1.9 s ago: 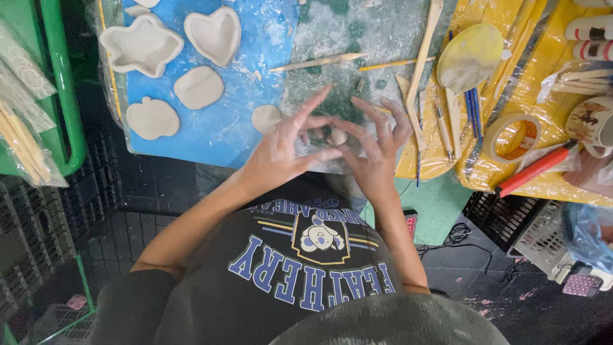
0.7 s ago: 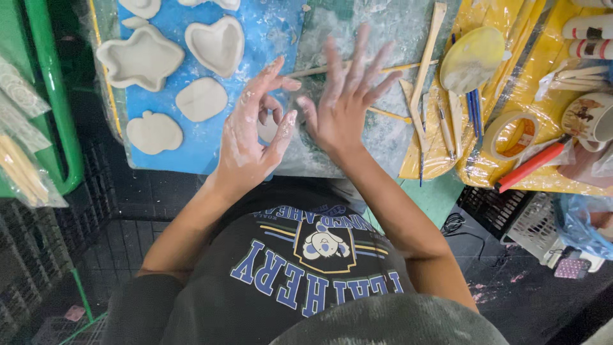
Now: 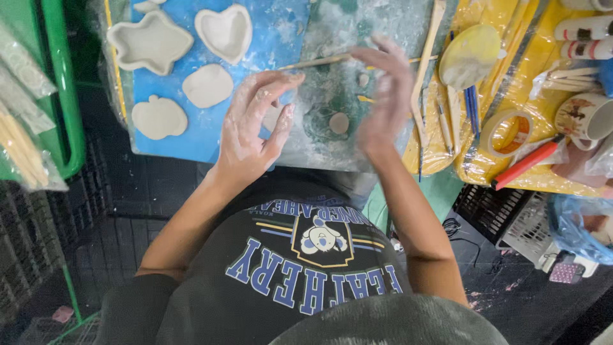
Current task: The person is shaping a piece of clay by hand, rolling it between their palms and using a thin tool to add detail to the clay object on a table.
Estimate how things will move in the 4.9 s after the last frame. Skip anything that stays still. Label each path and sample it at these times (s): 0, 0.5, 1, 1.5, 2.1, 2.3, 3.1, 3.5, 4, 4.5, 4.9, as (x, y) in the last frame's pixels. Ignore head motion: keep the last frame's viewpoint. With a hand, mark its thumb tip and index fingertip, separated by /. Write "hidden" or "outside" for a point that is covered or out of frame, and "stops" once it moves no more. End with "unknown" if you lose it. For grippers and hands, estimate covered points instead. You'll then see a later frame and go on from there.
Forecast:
short yellow sculpting tool: (368, 100) (368, 100) (368, 100) (368, 100) (398, 133) (409, 135) (389, 149) (372, 154) (358, 144) (345, 137) (335, 128)
left hand: (289, 109)/(293, 76) (280, 111)/(278, 79) (276, 112)/(275, 72) (305, 131)/(314, 102) (315, 154)/(342, 121) (311, 152)/(341, 120) (336, 145)/(334, 138) (320, 135)/(328, 111) (310, 126)/(323, 111) (314, 140)/(320, 107) (318, 147)/(326, 113)
right hand: (382, 81)/(362, 63) (329, 137)/(334, 112) (329, 136)/(338, 111) (379, 121)/(390, 102) (387, 143)/(387, 130) (386, 140)/(378, 132) (372, 154)/(380, 143) (369, 167)/(372, 160) (356, 155)/(359, 147) (344, 146)/(344, 132) (333, 135)/(337, 130)

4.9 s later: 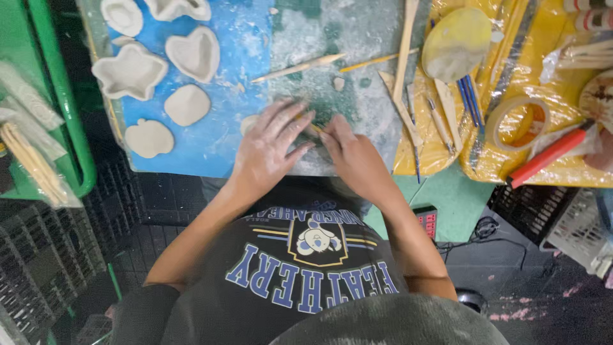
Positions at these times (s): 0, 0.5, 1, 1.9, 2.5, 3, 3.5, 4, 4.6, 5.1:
small rough clay piece: (312, 124) (307, 122) (309, 127) (316, 146) (314, 164) (318, 164) (320, 166) (309, 145) (319, 145) (313, 153)
short yellow sculpting tool: (318, 128) (369, 131) (382, 123) (358, 92) stops
left hand: (309, 148)/(311, 114) (303, 135)/(300, 110) (304, 142)/(305, 117) (306, 151)/(304, 131) (313, 174)/(309, 147) (316, 177)/(314, 167) (315, 172)/(313, 167) (297, 154)/(313, 135) (314, 152)/(322, 141) (311, 164)/(309, 154)
right hand: (324, 136)/(329, 131) (371, 139)/(364, 137) (376, 127)/(375, 123) (326, 153)/(325, 140) (314, 170)/(320, 160) (324, 167)/(327, 168) (325, 168)/(323, 164) (349, 111)/(369, 98) (339, 151)/(345, 129) (318, 155)/(317, 148)

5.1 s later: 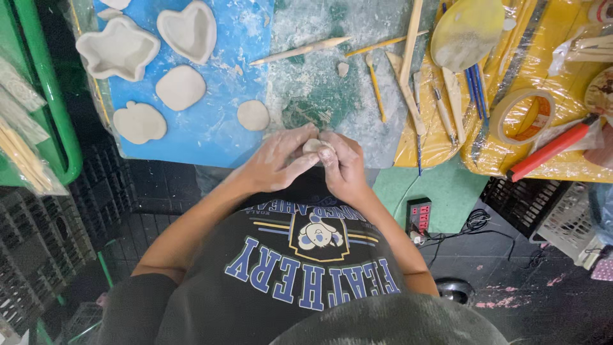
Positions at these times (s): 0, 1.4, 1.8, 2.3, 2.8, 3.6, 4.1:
small rough clay piece: (315, 147) (288, 146) (300, 139) (279, 131) (256, 120) hidden hidden
left hand: (314, 158)/(311, 147) (278, 142)/(277, 136) (289, 146)/(287, 135) (254, 138)/(247, 111) (231, 125)/(222, 107) (271, 147)/(267, 114) (271, 139)/(253, 103)
right hand: (320, 149)/(319, 141) (294, 141)/(292, 129) (321, 135)/(323, 138) (289, 126)/(290, 121) (268, 121)/(268, 110) (314, 109)/(313, 99) (338, 106)/(336, 95)

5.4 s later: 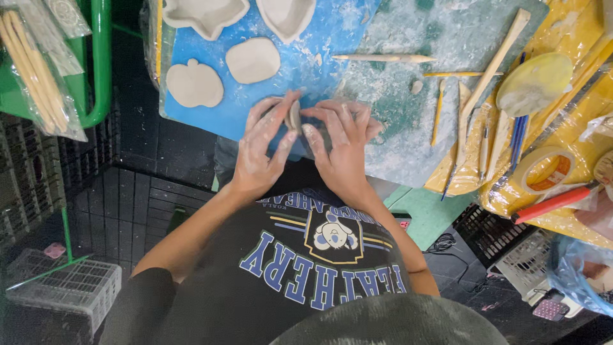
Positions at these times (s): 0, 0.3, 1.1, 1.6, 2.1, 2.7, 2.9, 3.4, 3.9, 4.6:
small rough clay piece: (292, 116) (309, 116) (356, 115) (339, 100) (348, 117) (351, 127) (351, 131) (354, 139) (360, 173) (369, 139)
smooth round clay disc: (297, 116) (303, 117) (360, 117) (366, 137) (358, 132) (361, 136) (359, 135) (358, 133) (360, 168) hidden
left hand: (295, 136)/(288, 94) (283, 116)/(291, 83) (335, 134)/(331, 89) (312, 95)/(317, 59) (334, 116)/(351, 91) (348, 134)/(357, 104) (350, 135)/(357, 102) (346, 145)/(347, 88) (347, 173)/(357, 154) (357, 137)/(372, 117)
right hand: (306, 131)/(308, 116) (328, 131)/(336, 111) (349, 127)/(351, 123) (389, 147)/(377, 115) (365, 136)/(361, 120) (359, 146)/(366, 126) (360, 142)/(378, 147) (362, 144)/(368, 135) (358, 176)/(369, 160) (369, 156)/(383, 141)

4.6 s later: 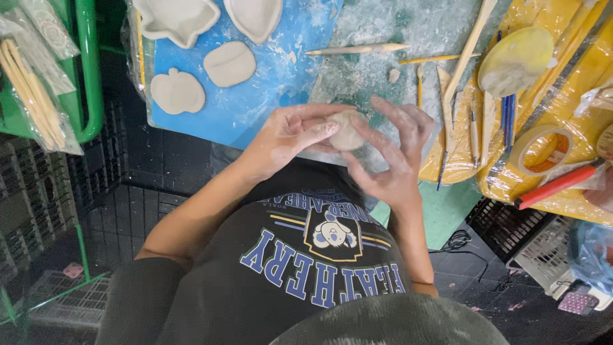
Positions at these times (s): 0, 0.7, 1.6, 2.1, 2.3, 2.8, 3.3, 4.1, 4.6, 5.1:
small rough clay piece: (346, 131) (324, 104) (322, 101) (367, 97) (357, 110) (355, 95) stops
smooth round clay disc: hidden hidden hidden (320, 112) (308, 113) (305, 144) (324, 171) (324, 102) (317, 98) (323, 100)
left hand: (333, 129)/(349, 110) (321, 122)/(328, 85) (323, 124)/(329, 82) (307, 134)/(318, 91) (302, 125)/(311, 87) (299, 147)/(310, 131) (309, 174)/(327, 158) (290, 102)/(328, 81) (288, 101)/(315, 78) (297, 101)/(322, 82)
right hand: (349, 149)/(358, 131) (330, 120)/(334, 103) (331, 112)/(335, 100) (389, 92)/(382, 91) (371, 111)/(369, 103) (370, 109)/(381, 82) (350, 9)/outside (332, 153)/(341, 98) (349, 137)/(360, 98) (341, 138)/(362, 98)

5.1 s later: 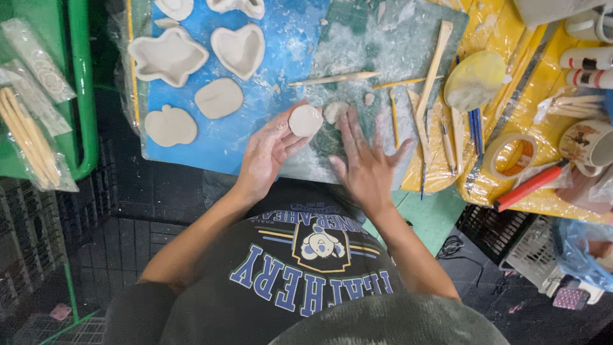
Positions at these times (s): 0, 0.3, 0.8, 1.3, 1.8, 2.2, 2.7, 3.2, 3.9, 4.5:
small rough clay piece: (335, 112) (335, 112) (336, 115) (315, 131) (342, 134) (324, 130) (332, 148) (337, 146) (338, 139) (338, 145)
smooth round clay disc: (306, 121) (305, 121) (301, 121) (292, 119) (308, 125) hidden hidden hidden hidden hidden
left hand: (282, 124)/(304, 105) (284, 122)/(304, 102) (280, 122)/(300, 103) (273, 120)/(290, 100) (284, 127)/(304, 108) (308, 135)/(322, 116) (324, 158)/(334, 130) (330, 149)/(343, 129) (331, 140)/(341, 123) (334, 145)/(344, 129)
right hand: (326, 154)/(342, 116) (331, 129)/(351, 97) (327, 121)/(351, 108) (310, 138)/(327, 122) (349, 141)/(364, 130) (320, 155)/(318, 140) (346, 152)/(348, 141) (353, 148)/(355, 137) (329, 157)/(355, 124) (346, 151)/(352, 132)

